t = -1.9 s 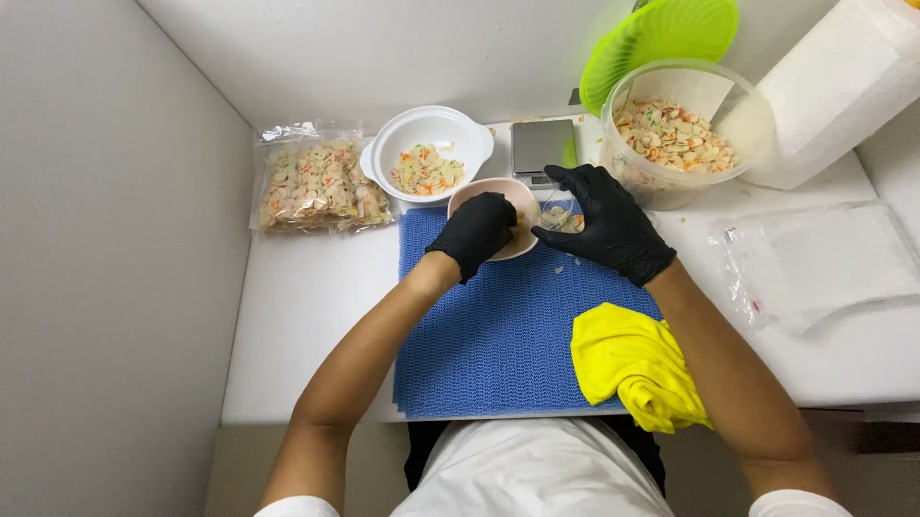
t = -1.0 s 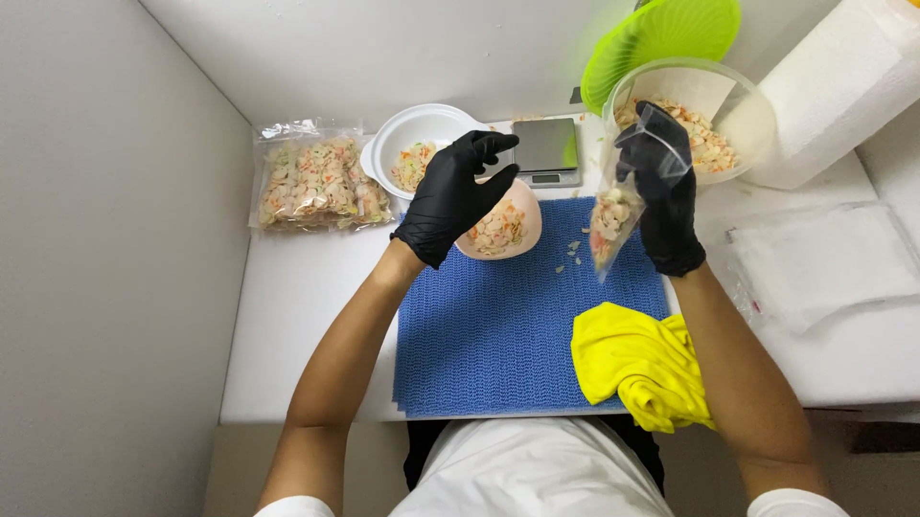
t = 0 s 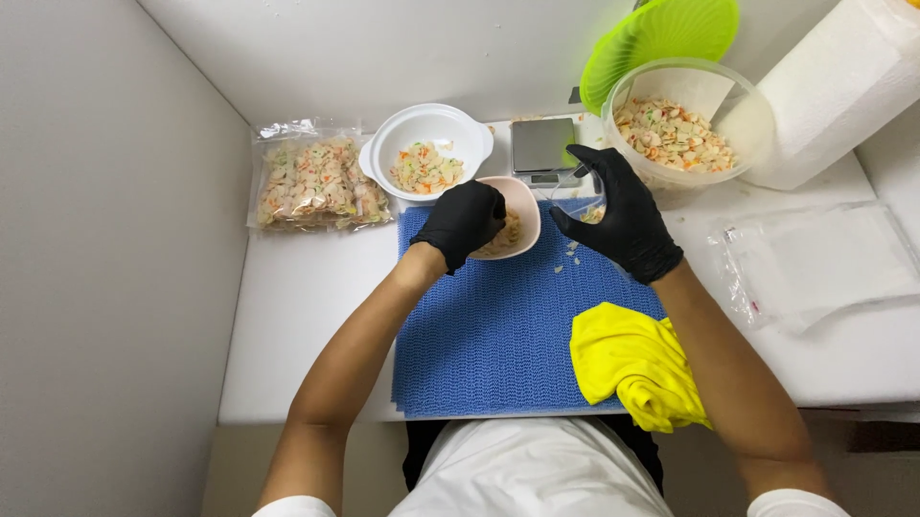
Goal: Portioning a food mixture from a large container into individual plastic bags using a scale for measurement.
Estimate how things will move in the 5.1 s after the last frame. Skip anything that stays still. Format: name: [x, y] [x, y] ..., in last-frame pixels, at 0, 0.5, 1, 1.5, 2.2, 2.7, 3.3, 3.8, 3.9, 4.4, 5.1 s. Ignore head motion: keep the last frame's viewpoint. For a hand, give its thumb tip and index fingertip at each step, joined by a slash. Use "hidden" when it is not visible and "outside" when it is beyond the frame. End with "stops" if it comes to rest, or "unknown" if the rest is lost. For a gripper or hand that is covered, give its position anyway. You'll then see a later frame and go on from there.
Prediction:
left hand: [503, 223]/[497, 216] [499, 211]/[498, 204] [497, 211]/[500, 204] [493, 207]/[492, 202] [503, 224]/[507, 203] [514, 193]/[515, 181] [499, 240]/[499, 227] [494, 209]/[494, 203] [491, 213]/[490, 208] [509, 175]/[520, 150] [502, 209]/[497, 207]

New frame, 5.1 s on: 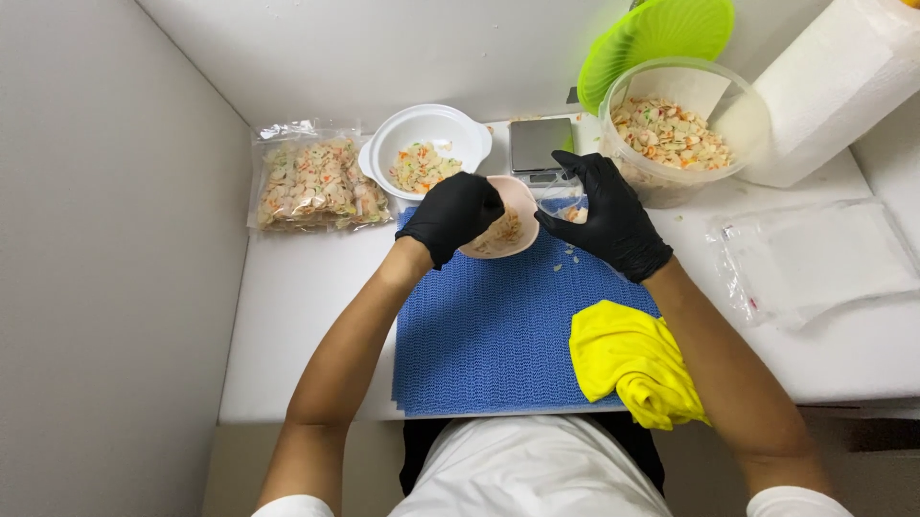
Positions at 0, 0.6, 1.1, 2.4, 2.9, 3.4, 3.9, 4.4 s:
left hand: [502, 208]/[497, 206] [499, 239]/[500, 224] [525, 172]/[528, 161] [527, 189]/[527, 163] [498, 221]/[495, 211] [526, 178]/[519, 172] [503, 213]/[502, 204] [518, 193]/[518, 180]

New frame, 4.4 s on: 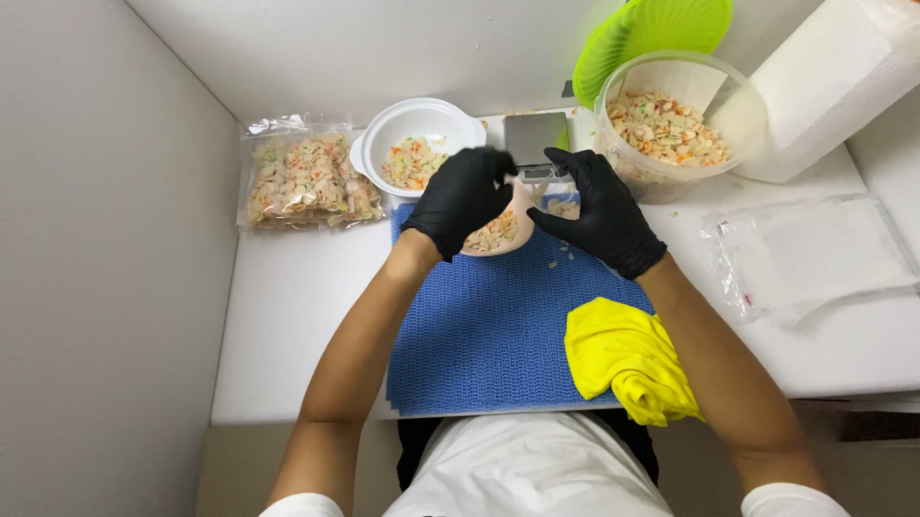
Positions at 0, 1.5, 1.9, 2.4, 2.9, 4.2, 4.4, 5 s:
left hand: [512, 188]/[512, 174] [483, 225]/[486, 209] [515, 180]/[525, 164] [476, 235]/[484, 208] [512, 207]/[501, 198] [538, 187]/[546, 180] [513, 186]/[514, 177] [501, 194]/[496, 187]

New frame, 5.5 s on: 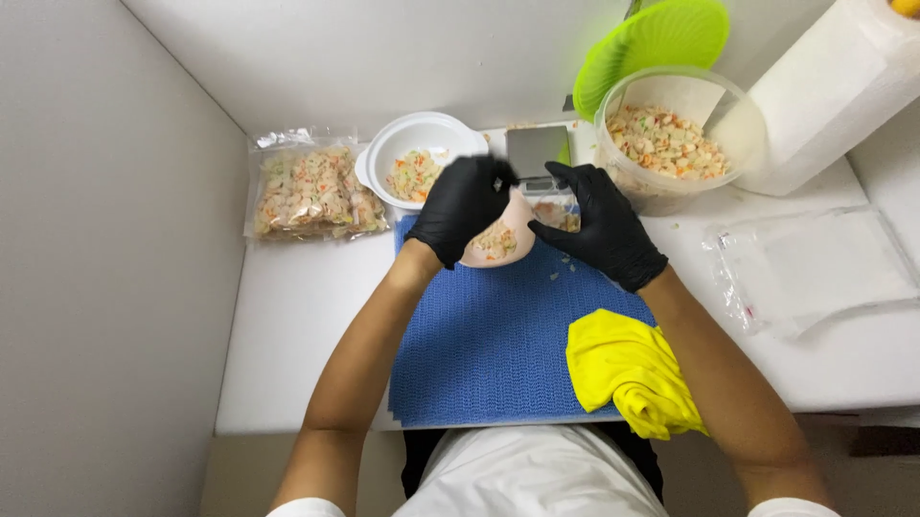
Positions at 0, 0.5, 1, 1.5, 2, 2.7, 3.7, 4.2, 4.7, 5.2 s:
small clear zip bag: [558, 214] [557, 212] [556, 213] [557, 212] [556, 212] [557, 212] [576, 193] [528, 239] [394, 210] [401, 240]
pink bowl: [492, 225] [492, 225] [492, 225] [492, 225] [492, 225] [492, 225] [492, 225] [492, 225] [487, 223] [512, 217]
left hand: [510, 188]/[514, 181] [506, 237]/[504, 222] [528, 196]/[536, 188] [497, 243]/[493, 223] [503, 224]/[513, 222] [498, 250]/[509, 229] [535, 182]/[552, 149] [577, 321]/[526, 181] [427, 206]/[391, 157] [430, 259]/[407, 187]
right hand: [533, 228]/[549, 165] [531, 226]/[545, 163] [532, 226]/[547, 166] [531, 228]/[545, 165] [531, 227]/[543, 163] [531, 227]/[547, 162] [546, 211]/[573, 135] [507, 202]/[530, 131] [512, 225]/[537, 206] [531, 212]/[532, 194]

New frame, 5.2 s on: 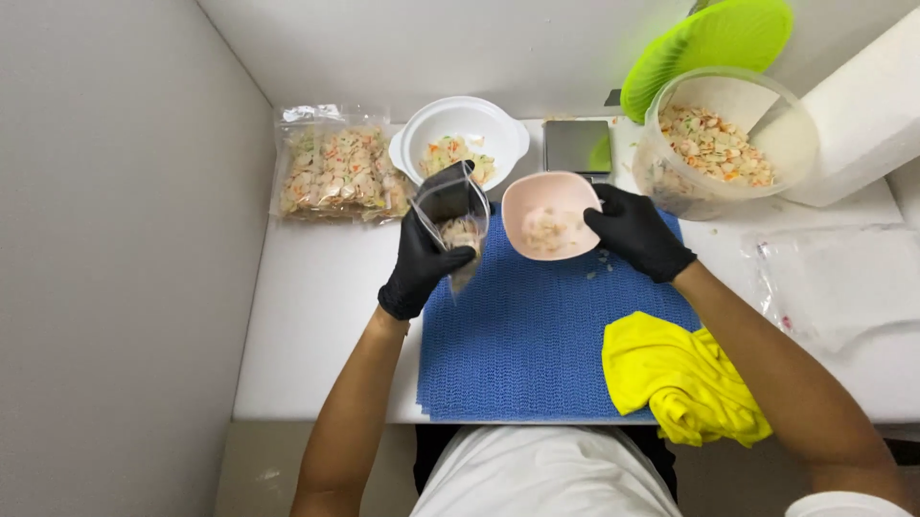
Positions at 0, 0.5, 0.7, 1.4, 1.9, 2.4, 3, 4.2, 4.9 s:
small clear zip bag: [457, 233] [536, 226] [549, 231] [533, 249] [536, 249] [500, 230] [490, 227] [524, 234] [537, 234]
pink bowl: [552, 215] [620, 133] [635, 88] [566, 128] [562, 165] [579, 128] [597, 131] stops
left hand: [489, 255]/[466, 177] [558, 258]/[548, 172] [573, 241]/[566, 174] [555, 235]/[547, 193] [559, 237]/[538, 188] [483, 228]/[493, 169] [472, 210]/[478, 159] [496, 222]/[493, 178] [509, 192]/[501, 195]
right hand: [577, 212]/[576, 193] [666, 136]/[668, 110] [692, 87]/[692, 52] [625, 133]/[628, 87] [630, 201]/[612, 160] [609, 120]/[617, 94] [591, 119]/[621, 106] [533, 250]/[548, 196] [581, 200]/[585, 192]

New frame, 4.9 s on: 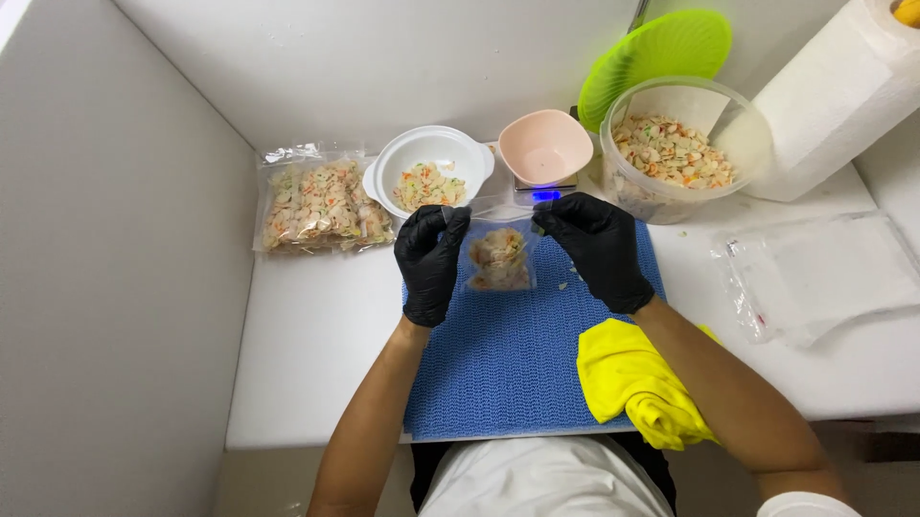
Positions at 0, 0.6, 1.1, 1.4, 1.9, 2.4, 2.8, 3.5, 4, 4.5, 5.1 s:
small clear zip bag: [499, 250] [498, 254] [498, 257] [501, 260] [503, 264] [506, 253] [508, 260] [523, 266] [476, 278] [529, 274] [545, 291]
left hand: [469, 213]/[461, 216] [487, 223]/[474, 212] [488, 226]/[476, 214] [496, 233]/[484, 224] [506, 242]/[493, 229] [538, 273]/[521, 233] [537, 273]/[518, 239] [541, 277]/[527, 242] [502, 258]/[477, 258] [543, 306]/[517, 256] [550, 322]/[538, 305]
right hand: [536, 214]/[539, 206] [528, 226]/[534, 220] [536, 225]/[537, 219] [519, 238]/[527, 218] [522, 244]/[527, 230] [533, 224]/[536, 214] [532, 227]/[538, 213] [544, 204]/[544, 196] [593, 219]/[582, 222] [586, 242]/[591, 234] [566, 199]/[578, 228]

